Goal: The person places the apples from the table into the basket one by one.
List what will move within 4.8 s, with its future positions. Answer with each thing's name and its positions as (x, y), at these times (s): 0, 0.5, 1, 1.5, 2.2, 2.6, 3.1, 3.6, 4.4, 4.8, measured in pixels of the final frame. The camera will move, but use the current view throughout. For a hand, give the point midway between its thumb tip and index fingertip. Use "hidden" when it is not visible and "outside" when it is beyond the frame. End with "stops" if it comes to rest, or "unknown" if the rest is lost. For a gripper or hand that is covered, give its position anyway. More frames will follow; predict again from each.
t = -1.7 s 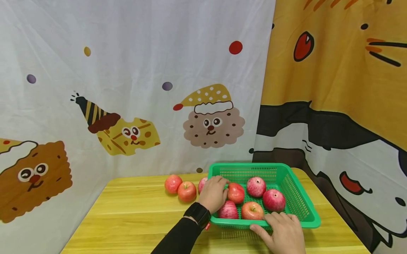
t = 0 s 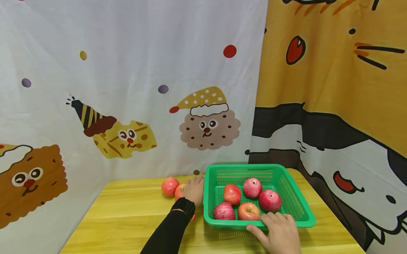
pink streaked apple: hidden hidden (199, 228) (211, 191) (222, 192) (223, 192) (226, 196) stops
left hand: (206, 183) (204, 203) (202, 226) (215, 189) (227, 189) (228, 190) (229, 193) (229, 193) (230, 194) (228, 190)

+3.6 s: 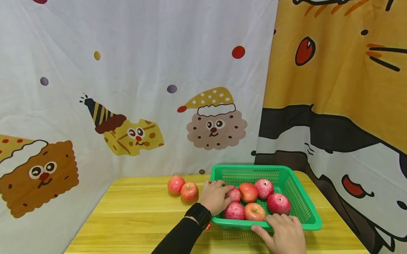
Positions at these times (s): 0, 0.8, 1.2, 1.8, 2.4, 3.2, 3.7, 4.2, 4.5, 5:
red-orange apple with stem: (189, 192) (189, 192) (189, 192) (189, 192) (189, 192) (189, 192) (189, 192) (192, 191) (197, 199) (210, 184)
left hand: (235, 193) (235, 194) (234, 190) (231, 189) (230, 189) (229, 190) (227, 191) (198, 189) (201, 198) (212, 182)

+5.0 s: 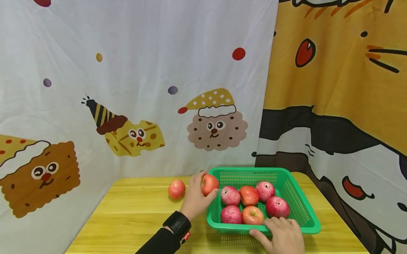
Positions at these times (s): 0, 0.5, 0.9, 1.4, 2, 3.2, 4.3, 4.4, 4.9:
red-orange apple with stem: (210, 185) (226, 197) (229, 204) stops
left hand: (213, 183) (232, 196) (232, 203) (232, 203) (232, 203) (231, 202) (218, 185) (213, 182) (201, 181)

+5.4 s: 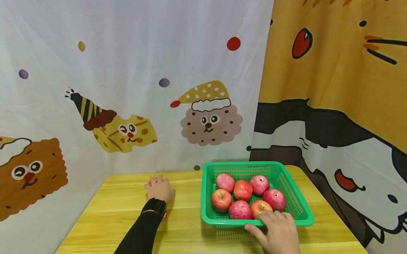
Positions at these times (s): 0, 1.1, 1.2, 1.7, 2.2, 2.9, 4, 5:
coral red apple: (153, 186) (211, 177) (211, 175) (220, 182) (222, 185) (220, 183) (221, 186) (219, 186)
left hand: (171, 185) (219, 177) (220, 177) (229, 184) (229, 183) (226, 181) (223, 184) (211, 191)

